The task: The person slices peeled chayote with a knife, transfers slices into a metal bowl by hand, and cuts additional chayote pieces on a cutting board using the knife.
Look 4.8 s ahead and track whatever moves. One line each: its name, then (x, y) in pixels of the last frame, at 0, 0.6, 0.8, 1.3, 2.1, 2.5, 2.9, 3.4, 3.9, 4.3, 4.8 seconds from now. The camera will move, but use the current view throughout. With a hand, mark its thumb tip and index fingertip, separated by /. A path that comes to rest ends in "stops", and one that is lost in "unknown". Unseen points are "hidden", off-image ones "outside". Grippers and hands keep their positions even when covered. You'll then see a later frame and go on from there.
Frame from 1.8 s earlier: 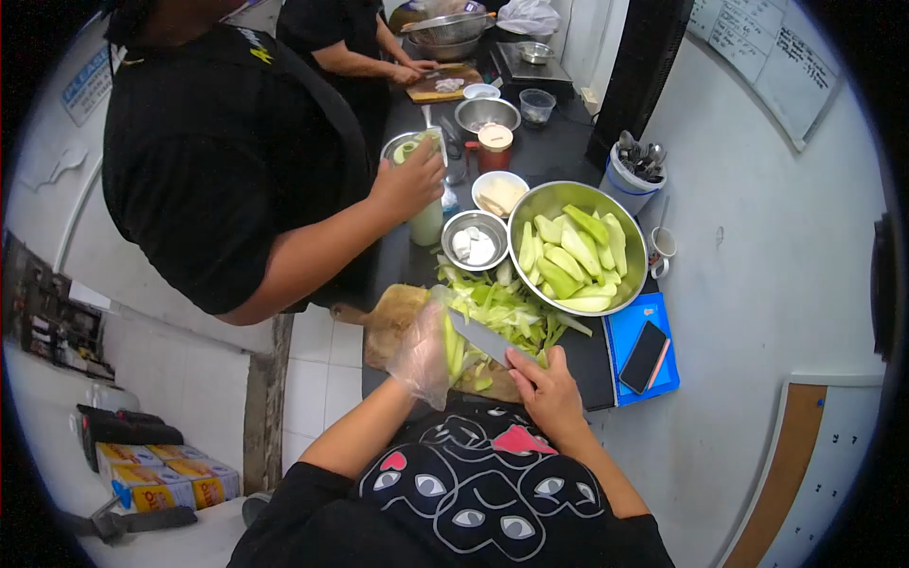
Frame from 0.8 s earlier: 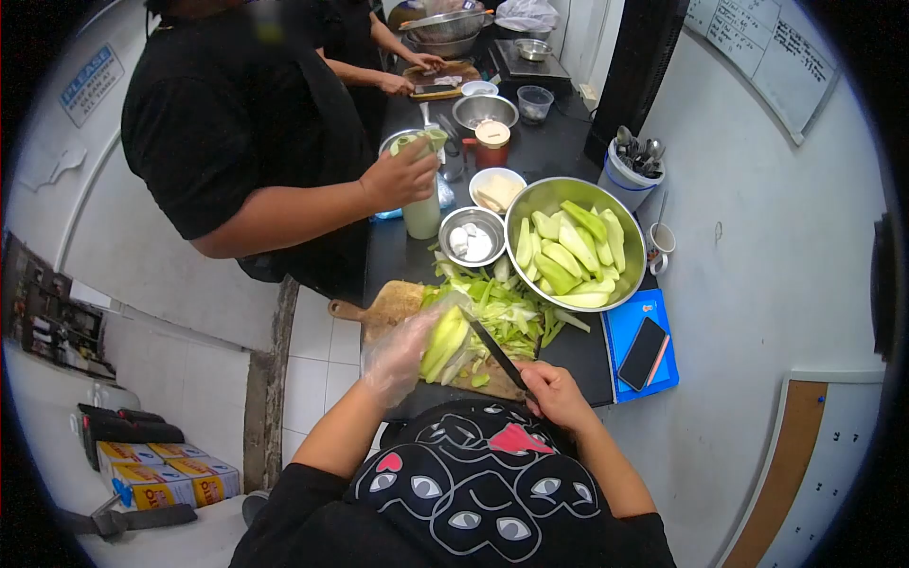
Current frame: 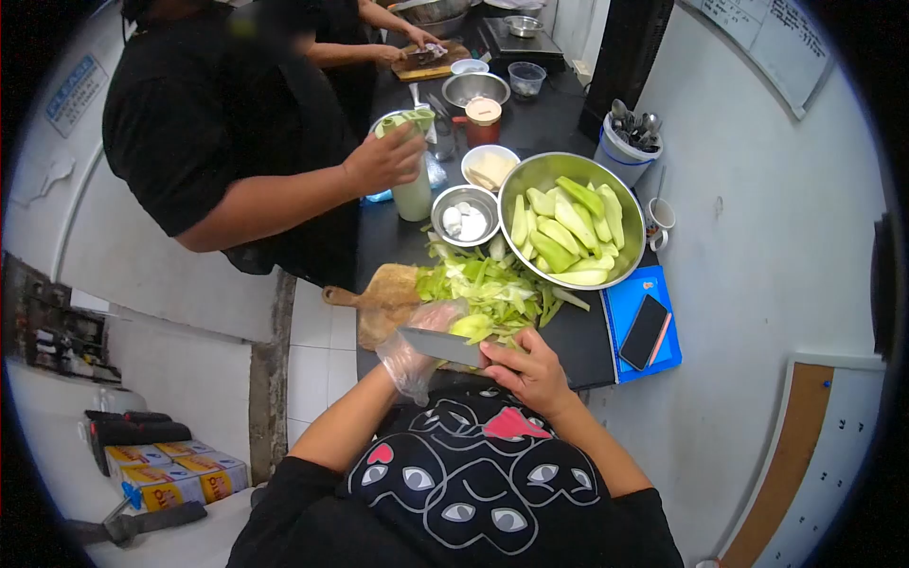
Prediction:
kitchen knife with dark handle: (457, 351) (454, 345) (455, 343) (464, 331) (463, 303) (470, 293) (481, 303) (472, 300) (476, 321) (471, 309) (482, 297)
peeled chayote wedge: hidden hidden hidden (448, 343) (460, 330) (468, 329) (439, 318) (376, 271) (379, 312) (372, 322) (403, 304)
left hand: (466, 332)/(463, 312) (464, 339)/(470, 317) (457, 334)/(462, 317) (434, 333)/(437, 327) (450, 328)/(446, 301) (453, 316)/(459, 305) (421, 300)/(431, 296) (363, 250)/(379, 248) (365, 289)/(381, 293) (361, 302)/(379, 301) (377, 288)/(402, 276)
right hand: (486, 376)/(484, 347) (479, 364)/(477, 342) (480, 363)/(479, 339) (479, 352)/(484, 311) (471, 316)/(473, 309) (482, 301)/(471, 313) (478, 319)/(481, 302) (482, 321)/(479, 313) (477, 331)/(480, 322) (478, 330)/(486, 326) (492, 315)/(492, 332)

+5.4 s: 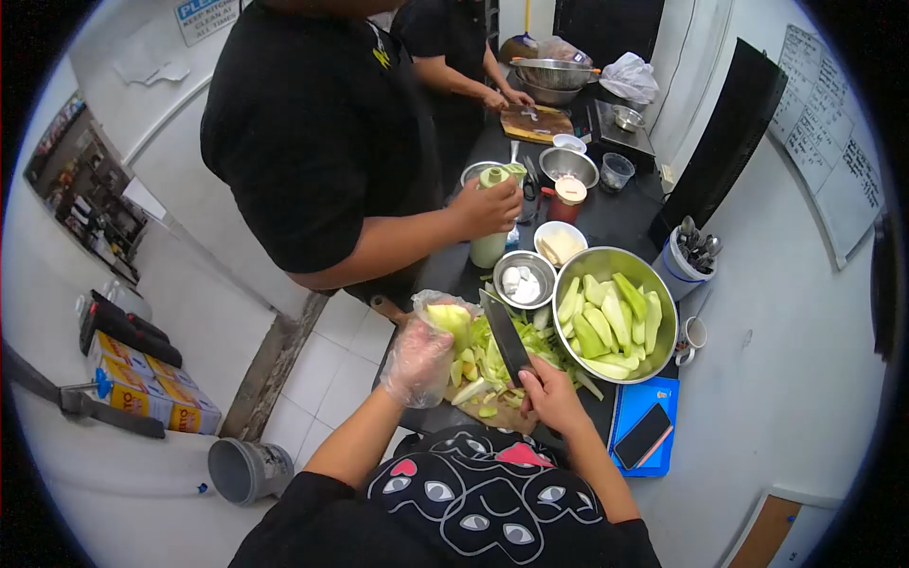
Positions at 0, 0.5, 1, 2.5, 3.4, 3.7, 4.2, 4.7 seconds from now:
kitchen knife with dark handle: (511, 349) (521, 368) (522, 371) (522, 345) (507, 343) (517, 355) (525, 371) (525, 348)
peeled chayote wedge: (450, 324) (467, 323) (469, 325) (485, 300) (479, 310) (470, 329) (470, 366) (493, 380)
left hand: (456, 336)/(456, 303) (482, 340)/(482, 308) (482, 342)/(482, 309) (498, 318)/(493, 282) (484, 327)/(486, 294) (474, 345)/(484, 313) (470, 350)/(487, 346) (489, 337)/(519, 357)
right hand: (521, 377)/(516, 355) (541, 401)/(537, 352) (541, 404)/(539, 354) (553, 407)/(535, 355) (544, 410)/(519, 354) (538, 408)/(520, 359) (542, 402)/(529, 360) (504, 370)/(507, 351)

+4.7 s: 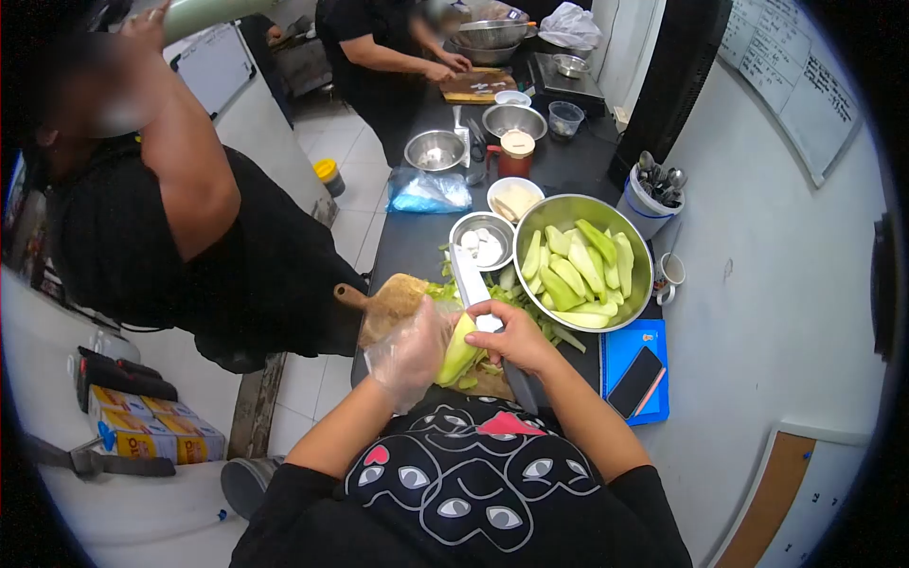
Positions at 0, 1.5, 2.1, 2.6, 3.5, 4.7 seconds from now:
kitchen knife with dark handle: (484, 312) (516, 204) (438, 288) (444, 293) (509, 345) (527, 348)
peeled chayote wedge: (457, 351) (419, 279) (446, 275) (446, 323) hidden hidden
pair of long peeled chayote pieces: hidden hidden hidden hidden (548, 255) (570, 226)
left hand: (445, 307)/(480, 322) (405, 270)/(423, 267) (451, 304)/(459, 271) (441, 320)/(445, 298) (545, 238)/(537, 226) (575, 246)/(572, 212)
right hand: (466, 339)/(467, 319) (510, 227)/(511, 185) (458, 335)/(470, 258) (464, 337)/(470, 281) (518, 364)/(516, 354) (537, 365)/(534, 351)

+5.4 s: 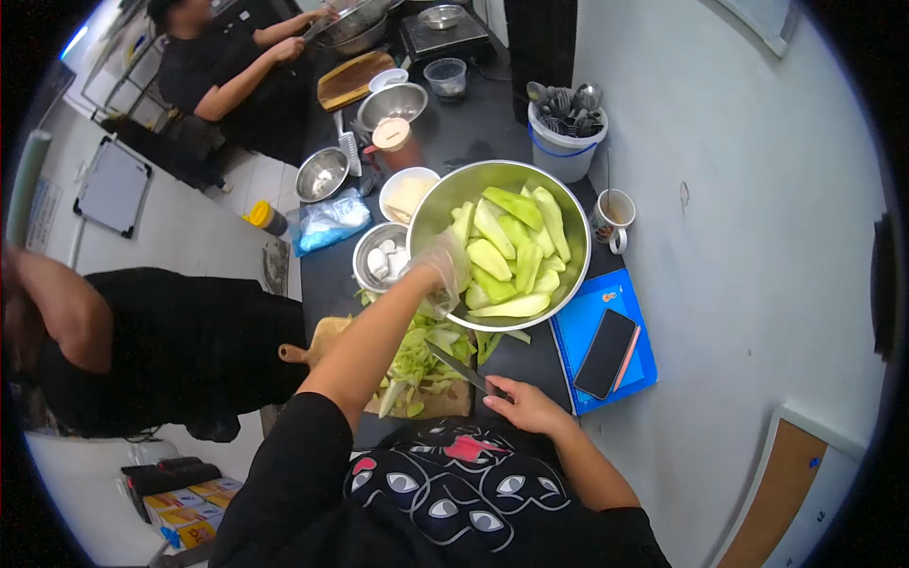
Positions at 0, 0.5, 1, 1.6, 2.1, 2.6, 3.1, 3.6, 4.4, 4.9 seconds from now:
kitchen knife with dark handle: (467, 373) (461, 363) (462, 365) (466, 362) (496, 317) (404, 307) (409, 324) (370, 328) (309, 374) (302, 381)
pair of long peeled chayote pieces: (459, 236) (457, 225) (456, 224) (463, 263) (421, 308) (381, 384) (348, 330) (312, 337) (250, 362) (233, 384)
left hand: (456, 274)/(452, 256) (456, 259)/(456, 253) (456, 257)/(453, 245) (445, 262)/(465, 256) (382, 337)/(428, 303) (344, 392)/(366, 380) (282, 333)/(310, 308) (284, 329)/(300, 312) (222, 354)/(238, 321) (208, 395)/(229, 349)
right hand: (484, 402)/(488, 382) (480, 389)/(483, 370) (481, 392)/(485, 372) (483, 391)/(486, 371) (490, 370)/(486, 332) (405, 383)/(395, 319) (377, 350)/(394, 293) (359, 350)/(359, 322) (345, 413)/(328, 361) (338, 421)/(317, 370)

